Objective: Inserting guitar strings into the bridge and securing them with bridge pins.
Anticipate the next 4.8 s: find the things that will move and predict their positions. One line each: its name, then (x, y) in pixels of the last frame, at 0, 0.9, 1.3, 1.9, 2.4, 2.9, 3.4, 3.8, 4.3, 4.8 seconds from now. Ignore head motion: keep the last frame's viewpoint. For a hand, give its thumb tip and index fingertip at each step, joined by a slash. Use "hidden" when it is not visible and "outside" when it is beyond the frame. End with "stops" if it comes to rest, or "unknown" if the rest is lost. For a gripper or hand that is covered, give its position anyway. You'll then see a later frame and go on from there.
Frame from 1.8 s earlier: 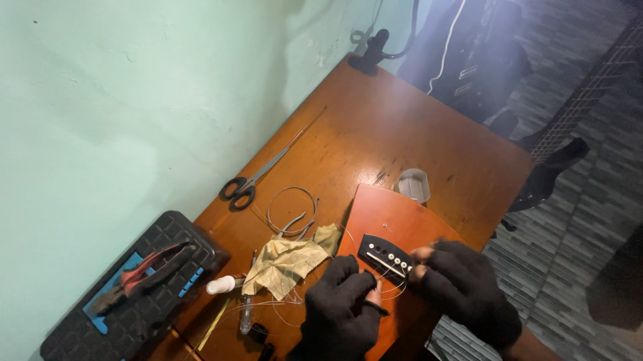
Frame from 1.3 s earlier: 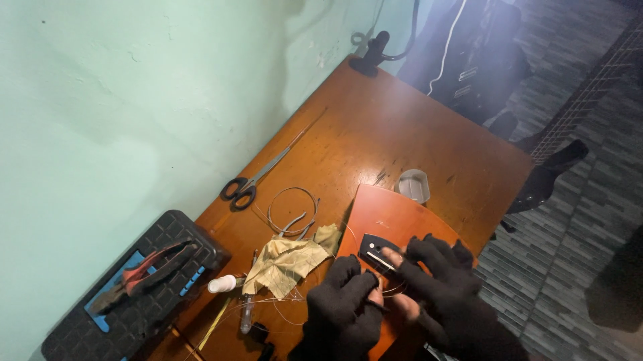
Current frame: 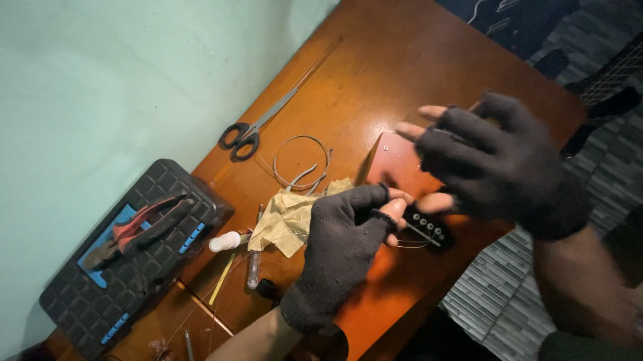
thin metal guitar strings: (407, 233) (413, 231) (413, 230) (412, 226) (405, 225) (401, 233) (405, 242) (407, 242) (405, 246) (406, 247)
left hand: (400, 203)/(409, 196) (405, 216)/(418, 208) (404, 220)/(417, 211) (398, 215)/(414, 196) (391, 218)/(403, 202) (385, 217)/(393, 213) (389, 237)/(394, 231) (391, 240)/(396, 236) (389, 238)/(392, 237) (387, 238)/(391, 241)
right hand: (407, 210)/(399, 130) (426, 176)/(408, 179) (421, 174)/(429, 191) (409, 170)/(427, 190) (401, 169)/(422, 187) (421, 187)/(416, 190) (420, 209)/(429, 221) (421, 220)/(407, 214) (483, 159)/(474, 135) (420, 219)/(416, 219)

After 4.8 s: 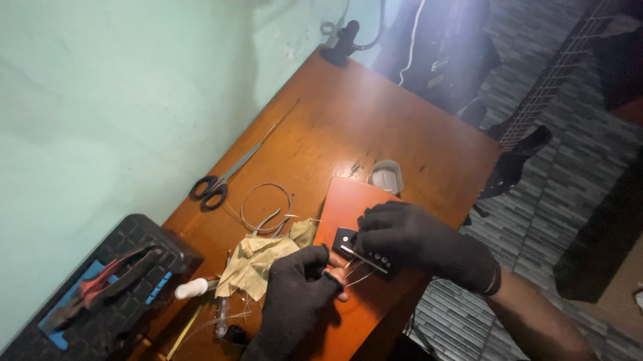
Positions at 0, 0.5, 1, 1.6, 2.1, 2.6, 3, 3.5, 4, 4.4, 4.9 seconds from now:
white bridge pin: hidden hidden hidden hidden hidden hidden (375, 223) (357, 233) hidden hidden hidden
right hand: (359, 246)/(358, 248) (357, 246)/(357, 245) (388, 181)/(394, 189) (382, 177)/(397, 188) (379, 174)/(386, 184) (379, 173)/(374, 167) (389, 222)/(382, 213) (364, 240)/(363, 243) (341, 258)/(360, 247) (363, 234)/(358, 243) (356, 241)/(361, 246)

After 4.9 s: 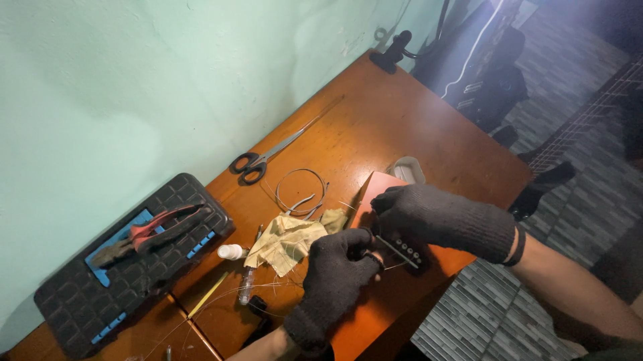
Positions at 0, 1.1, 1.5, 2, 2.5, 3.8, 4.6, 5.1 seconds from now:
left hand: (381, 253)/(385, 255) (377, 251)/(384, 249) (379, 254)/(387, 257) (378, 264)/(391, 256) (374, 257)/(381, 247) (372, 260)/(385, 234) (370, 257)/(384, 239) (370, 257)/(385, 241)
right hand: (391, 235)/(396, 240) (408, 235)/(403, 228) (387, 228)/(385, 227) (393, 219)/(376, 207) (407, 221)/(397, 205) (401, 241)/(389, 228) (418, 179)/(420, 188) (412, 203)/(396, 190)

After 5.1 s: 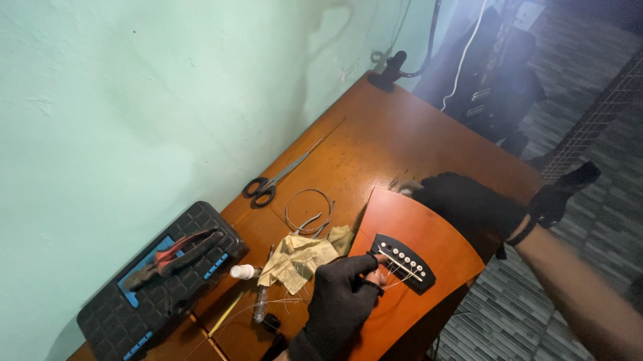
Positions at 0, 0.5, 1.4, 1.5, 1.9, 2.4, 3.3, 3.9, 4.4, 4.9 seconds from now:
small translucent plastic container: (407, 189) (379, 178) (366, 164) (375, 162) stops
white bridge pin: hidden hidden hidden hidden hidden hidden (441, 195) (439, 180) (413, 232) (405, 237)
right hand: (413, 217)/(396, 205) (393, 197)/(400, 199) (397, 182)/(376, 170) (396, 187)/(376, 176) (402, 192)/(383, 180) (426, 219)/(406, 195) (435, 201)/(445, 171) (437, 186)/(429, 175) (411, 235)/(411, 229) (406, 232)/(400, 227)

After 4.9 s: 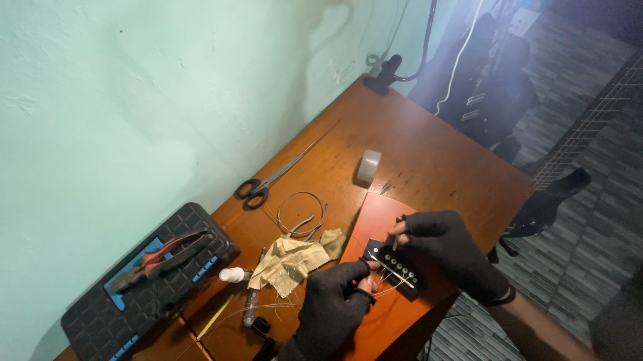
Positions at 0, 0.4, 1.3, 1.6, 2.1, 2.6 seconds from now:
thin metal guitar strings: (383, 284) (383, 283) (381, 280) (382, 280) (379, 283) (366, 286)
white bridge pin: (395, 243) (384, 246) (378, 248) (378, 250) stops
left hand: (365, 279)/(379, 264) (365, 279)/(379, 264) (364, 272)/(375, 261) (366, 271)/(376, 260) (369, 272)/(370, 274) (366, 271)/(363, 282)
right hand: (396, 238)/(389, 233) (389, 249)/(387, 244) (382, 253)/(382, 250) (382, 253)/(377, 249) (379, 237)/(376, 236) (356, 238)/(355, 227)

